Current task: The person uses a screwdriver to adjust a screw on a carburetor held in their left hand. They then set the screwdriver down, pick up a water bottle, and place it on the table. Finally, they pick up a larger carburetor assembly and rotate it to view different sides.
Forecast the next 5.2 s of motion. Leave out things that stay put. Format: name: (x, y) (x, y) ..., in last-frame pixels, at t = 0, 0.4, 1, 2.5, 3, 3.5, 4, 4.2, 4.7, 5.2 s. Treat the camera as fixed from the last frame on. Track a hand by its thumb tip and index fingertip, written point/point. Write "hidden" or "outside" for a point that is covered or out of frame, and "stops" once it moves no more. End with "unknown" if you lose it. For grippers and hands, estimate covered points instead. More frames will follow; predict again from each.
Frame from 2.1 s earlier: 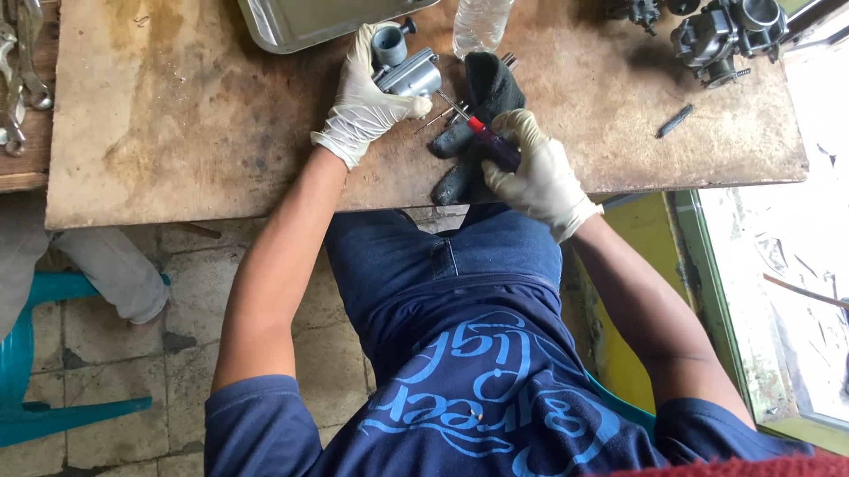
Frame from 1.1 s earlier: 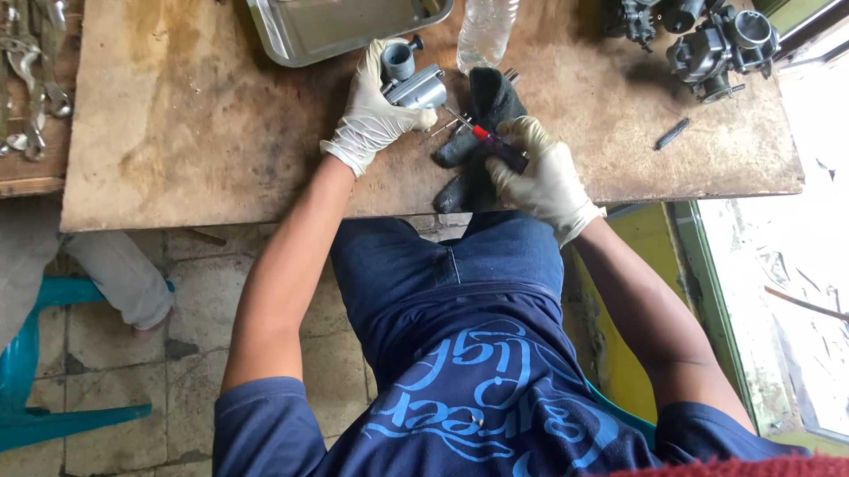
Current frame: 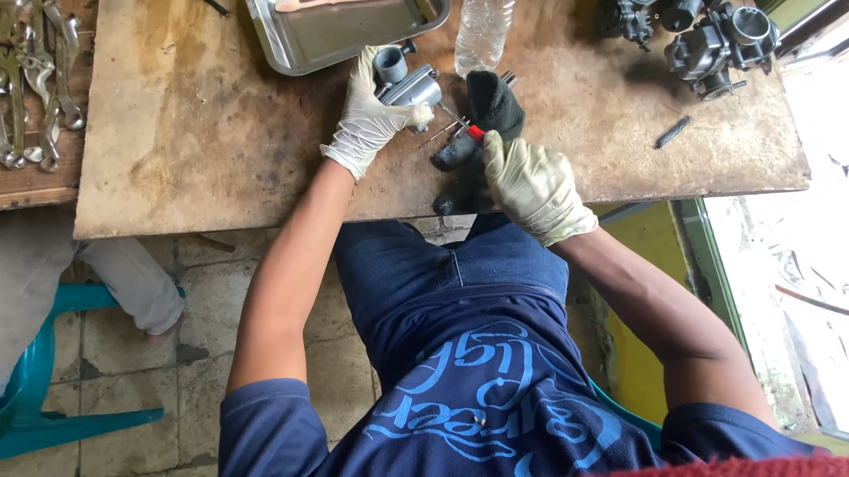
small silver carburetor: (407, 82) (418, 87) (397, 92) (399, 85) (384, 81) (389, 87) stops
purple and red screwdriver: (487, 140) (496, 147) (478, 130) (483, 116) (476, 145) (463, 148) (457, 147) (455, 147) (485, 110) (481, 107)
left hand: (427, 113)/(400, 59) (431, 111)/(412, 62) (403, 84)/(386, 64) (400, 63)/(387, 51) (383, 57)/(369, 56) (389, 64)/(378, 55) (388, 64)/(379, 56) (390, 66)/(379, 57) stops
right hand: (494, 156)/(494, 130) (496, 146)/(495, 151) (481, 138)/(482, 120) (486, 122)/(484, 114) (476, 154)/(476, 127) (472, 156)/(463, 129) (470, 153)/(459, 130) (466, 156)/(459, 133) (495, 124)/(495, 100) (493, 121)/(490, 95)

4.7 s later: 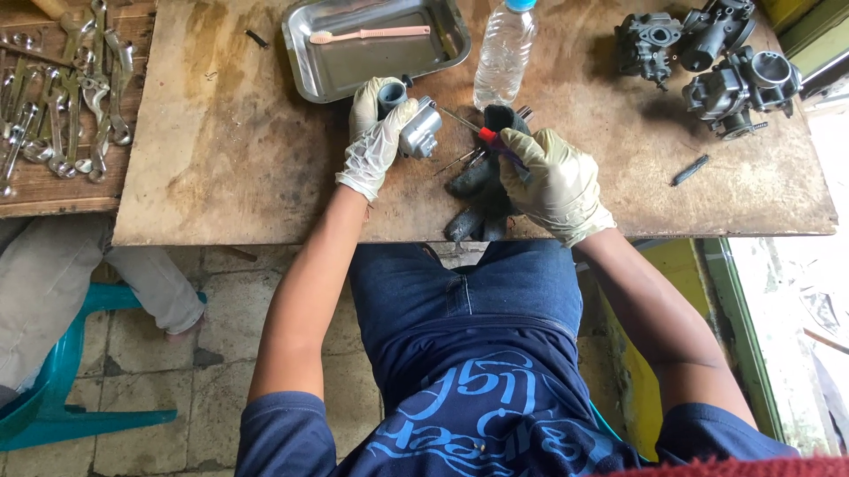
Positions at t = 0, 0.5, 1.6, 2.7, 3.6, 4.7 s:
left hand: (413, 101)/(402, 91) (414, 102)/(403, 93) (420, 104)/(407, 96) (422, 107)/(411, 98) (424, 108)/(411, 88) (426, 114)/(414, 94)
right hand: (508, 156)/(508, 134) (506, 154)/(503, 130) (500, 150)/(507, 130) (496, 152)/(506, 152) (502, 169)/(511, 147) (498, 164)/(508, 142)

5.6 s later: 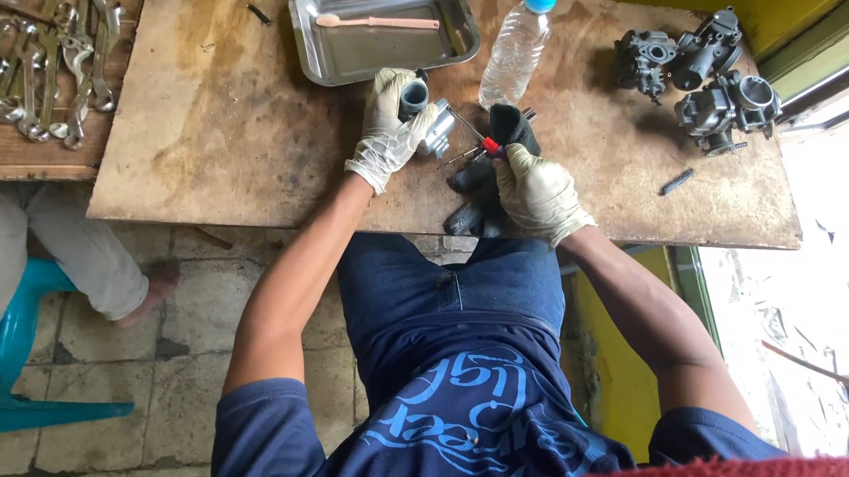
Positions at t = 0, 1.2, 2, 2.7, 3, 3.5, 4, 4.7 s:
small silver carburetor: (428, 119) (420, 108) (424, 110) (428, 111) (425, 108) (426, 108) (423, 106) (389, 83)
purple and red screwdriver: (499, 152) (481, 181) (473, 178) (473, 185) (476, 180) (477, 179) (495, 180) (419, 146)
left hand: (431, 104)/(421, 91) (426, 90)/(413, 82) (431, 92)/(417, 86) (432, 93)/(417, 86) (430, 91)/(414, 84) (427, 90)/(414, 84) (422, 87)/(407, 78) (378, 64)/(370, 57)
right hand: (498, 163)/(508, 155) (485, 195)/(487, 168) (476, 188)/(479, 160) (472, 196)/(480, 174) (476, 188)/(480, 166) (479, 182)/(488, 171) (496, 188)/(506, 183) (428, 157)/(442, 138)

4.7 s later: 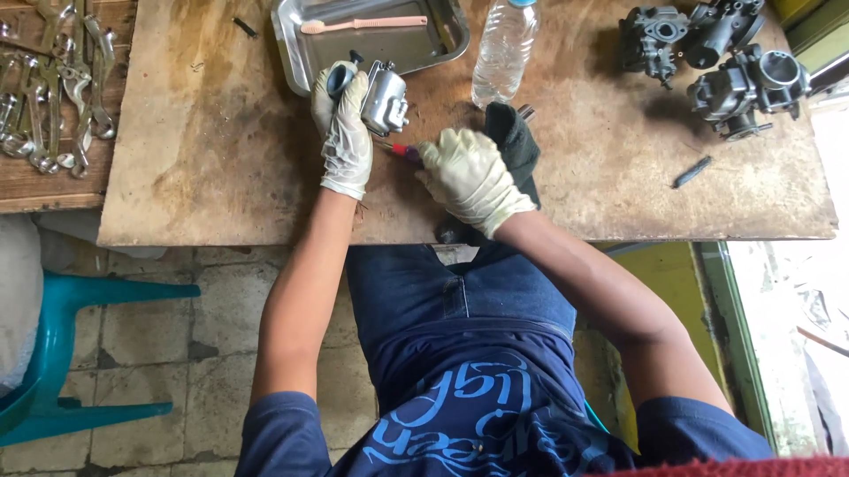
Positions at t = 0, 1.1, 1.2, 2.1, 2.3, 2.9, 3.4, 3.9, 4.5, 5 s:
small silver carburetor: (373, 95) (381, 98) (384, 98) (398, 104) (400, 96) (394, 53) (378, 51) (338, 38) (351, 44) (351, 34)
purple and red screwdriver: (411, 155) (428, 145) stops
dark gray work glove: (511, 166) (529, 164) (530, 164) (533, 167) (530, 164) (527, 172) stops
left hand: (359, 77)/(350, 70) (371, 79)/(363, 71) (372, 79)/(365, 69) (393, 77)/(384, 66) (397, 69)/(387, 57) (384, 30)/(380, 20) (356, 21)/(366, 16) (304, 28)/(346, 8) (317, 19)/(336, 15) (324, 15)/outside
right hand: (418, 168)/(430, 149) (563, 142)/(573, 132) (565, 142)/(574, 133) (565, 147)/(574, 130) (565, 143)/(577, 120) (493, 84)/(495, 19) (496, 83)/(497, 48) (498, 79)/(502, 29) (470, 16)/outside (344, 68)/outside

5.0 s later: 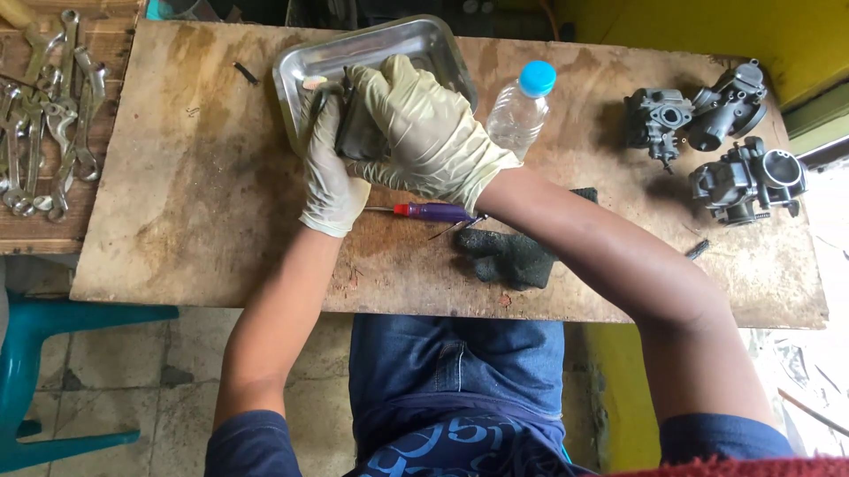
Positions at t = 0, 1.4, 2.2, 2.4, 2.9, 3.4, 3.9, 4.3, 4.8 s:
small silver carburetor: (361, 117) (578, 36) (522, 65) (527, 65) (527, 65) (526, 64) (521, 70) (524, 67) (517, 62)
left hand: (335, 98)/(336, 76) (308, 100)/(336, 75) (331, 100)/(358, 86) (334, 102)/(356, 84) (293, 103)/(316, 76) (285, 91)/(299, 72) (337, 62)/(353, 48) (347, 76)/(357, 57) (353, 84)/(365, 67)
right hand: (351, 148)/(357, 73) (551, 43)/(568, 4) (515, 99)/(552, 40) (518, 98)/(562, 43) (519, 97)/(553, 51) (520, 95)/(549, 51) (521, 102)/(551, 54) (527, 98)/(561, 45) (632, 90)/(674, 63)

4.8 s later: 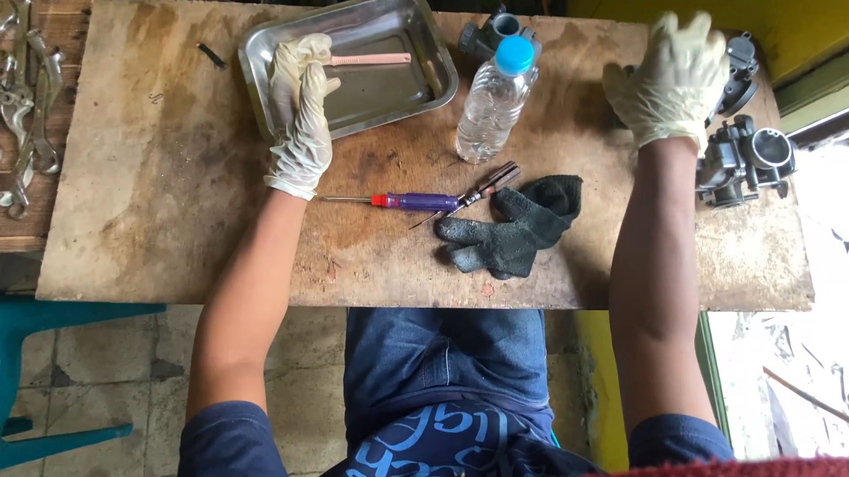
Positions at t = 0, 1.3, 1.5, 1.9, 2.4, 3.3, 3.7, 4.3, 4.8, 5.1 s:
large dark gray carburetor: (736, 76) (736, 76) (736, 76) (713, 88) outside (361, 154) (349, 155) (320, 152) (333, 140) (335, 141)
left hand: (310, 64)/(325, 45) (320, 73)/(335, 55) (318, 72)/(331, 56) (317, 78)/(332, 61) (330, 83)/(341, 63) (324, 89)/(340, 63) (303, 97)/(304, 60) (302, 114)/(350, 84) (293, 75)/(338, 79) (286, 75)/(330, 85)
right hand: (614, 66)/(656, 36) (669, 62)/(701, 50) (719, 46)/(773, 31) (729, 56)/(726, 57) outside (433, 158)/(423, 88) (371, 154)/(356, 92) (374, 143)/(363, 93) (368, 138)/(368, 96) (368, 150)/(371, 92)

